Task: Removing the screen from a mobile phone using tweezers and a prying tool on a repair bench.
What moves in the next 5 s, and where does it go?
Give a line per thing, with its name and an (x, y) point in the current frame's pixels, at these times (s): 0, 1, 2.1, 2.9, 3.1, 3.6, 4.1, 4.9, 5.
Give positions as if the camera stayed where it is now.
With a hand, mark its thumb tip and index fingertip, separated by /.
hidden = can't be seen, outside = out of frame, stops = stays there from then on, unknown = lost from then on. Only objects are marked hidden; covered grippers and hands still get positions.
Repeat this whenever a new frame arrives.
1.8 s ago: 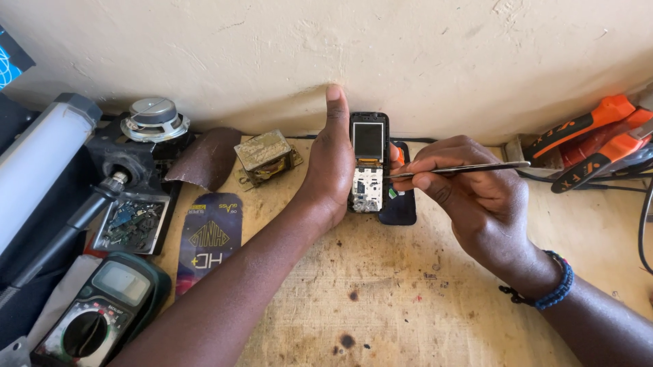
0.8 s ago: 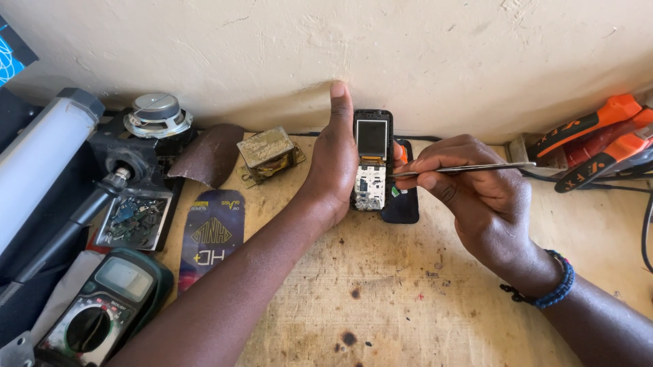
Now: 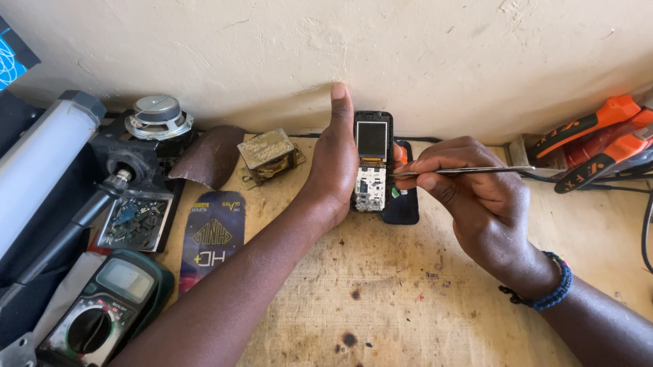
right hand: (423, 173)/(410, 170) (421, 173)/(418, 170) (419, 171)/(419, 171) (427, 170)/(425, 165) stops

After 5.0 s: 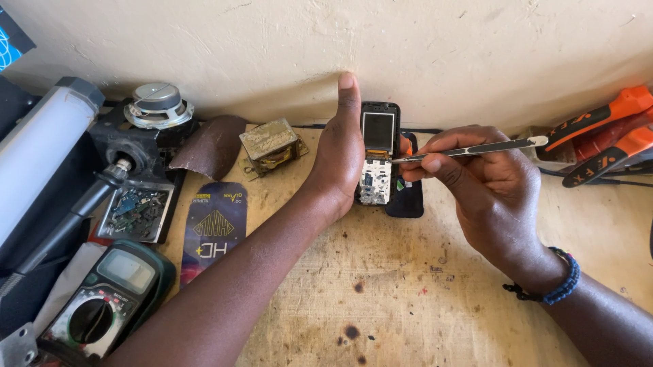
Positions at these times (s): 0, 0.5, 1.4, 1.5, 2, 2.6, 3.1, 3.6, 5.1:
metal tweezers: (469, 150) (468, 152) (469, 152) (467, 154) (469, 151) (467, 156) (469, 155) (469, 155) (439, 148)
left hand: (341, 76)/(402, 141) (341, 75)/(400, 138) (343, 76)/(397, 135) (342, 76)/(396, 134) (342, 77)/(397, 135) (344, 75)/(402, 149) (344, 79)/(403, 143) (345, 79)/(403, 142) (401, 152)/(404, 114)

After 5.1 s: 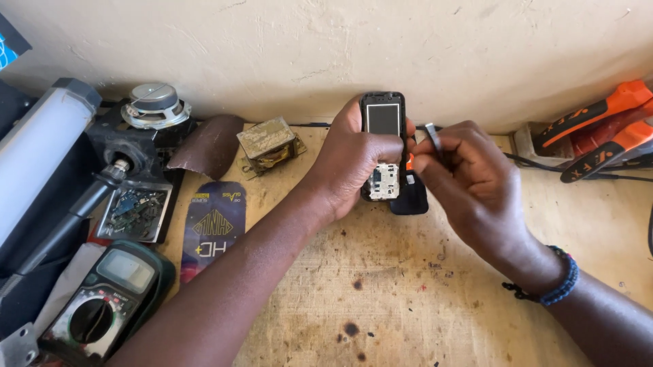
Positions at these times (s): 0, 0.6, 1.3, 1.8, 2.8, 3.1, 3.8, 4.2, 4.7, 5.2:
opened mobile phone: (384, 146) (389, 145) (389, 146) (382, 144) (373, 140) (368, 135) (371, 142) (354, 154) (366, 150) (375, 149)
metal tweezers: (437, 146) (430, 149) (418, 181) (422, 186) (465, 168) (472, 117) (441, 130) (502, 105) (463, 134) (435, 141)
white keypad membrane: (384, 181) (391, 186) (385, 184) (380, 188) (395, 195) (425, 156) (406, 167) stops
left hand: (398, 150)/(401, 112) (406, 152)/(401, 101) (355, 77)/(404, 95) (335, 66)/(400, 90) (327, 59)/(393, 89) (325, 56)/(388, 88) (334, 61)/(387, 101) (315, 82)/(375, 123) (333, 77)/(389, 122) (358, 93)/(402, 101)
right hand: (422, 160)/(418, 153) (408, 167)/(420, 166) (402, 178)/(403, 181) (403, 185)/(404, 184) (440, 183)/(438, 178) (445, 139)/(453, 138) (430, 135)/(428, 136) (464, 120)/(435, 130) (422, 207)/(448, 81) (436, 148)/(440, 121)

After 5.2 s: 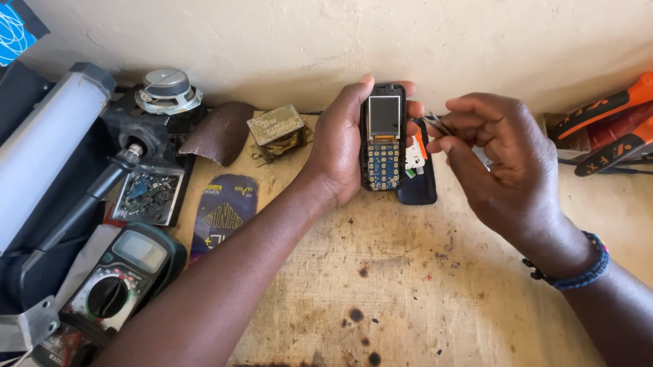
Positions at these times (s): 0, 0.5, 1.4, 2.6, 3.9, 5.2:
opened mobile phone: (384, 138) (374, 139) (377, 152) (378, 158) stops
metal tweezers: (445, 129) (459, 148) (449, 140) (385, 177) stops
dark phone back cover with orange battery: (416, 163) (416, 163) (429, 167) (427, 150) stops
left hand: (368, 80)/(412, 89) (357, 76)/(405, 90) (366, 97)/(397, 103) (370, 106)/(402, 109) stops
right hand: (446, 136)/(451, 109) (449, 145)/(442, 139) (441, 145)/(433, 128) (398, 179)/(387, 173) (395, 183)/(386, 176) (396, 185)/(386, 179)

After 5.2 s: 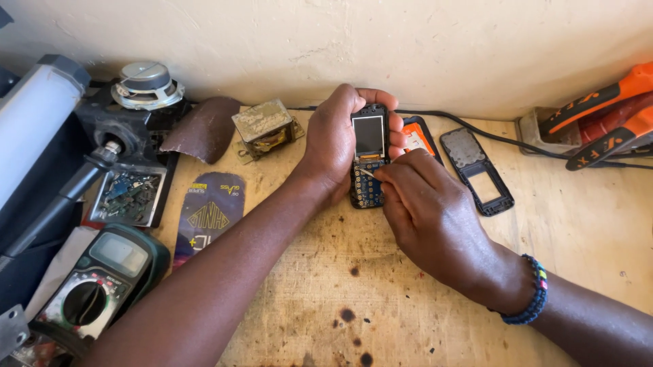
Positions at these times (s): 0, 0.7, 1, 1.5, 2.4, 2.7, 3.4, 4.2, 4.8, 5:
metal tweezers: (374, 176) (374, 177) (374, 176) (373, 175) (376, 175) (377, 176) (372, 177) (376, 176) (403, 171) (394, 174)
right hand: (388, 180)/(379, 174) (389, 180)/(379, 173) (388, 178)/(378, 172) (388, 179)/(376, 171) (389, 178)/(379, 172) (392, 179)/(379, 173) (388, 179)/(375, 173) (392, 178)/(380, 172) (417, 168)/(400, 166) (399, 170)/(393, 168)

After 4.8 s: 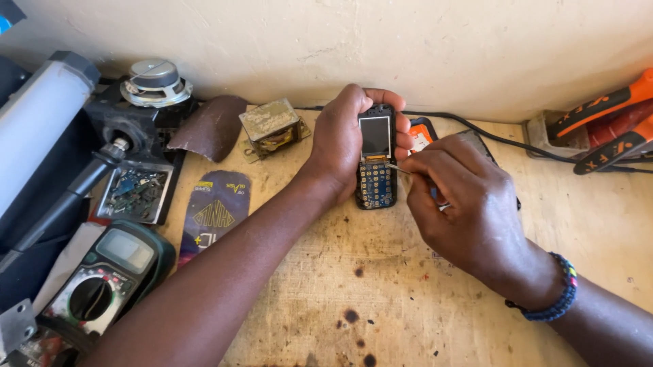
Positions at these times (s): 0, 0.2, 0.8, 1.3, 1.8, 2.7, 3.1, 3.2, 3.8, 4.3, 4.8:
metal tweezers: (406, 171) (397, 175) stops
right hand: (420, 169)/(404, 166) (402, 171)/(397, 169) stops

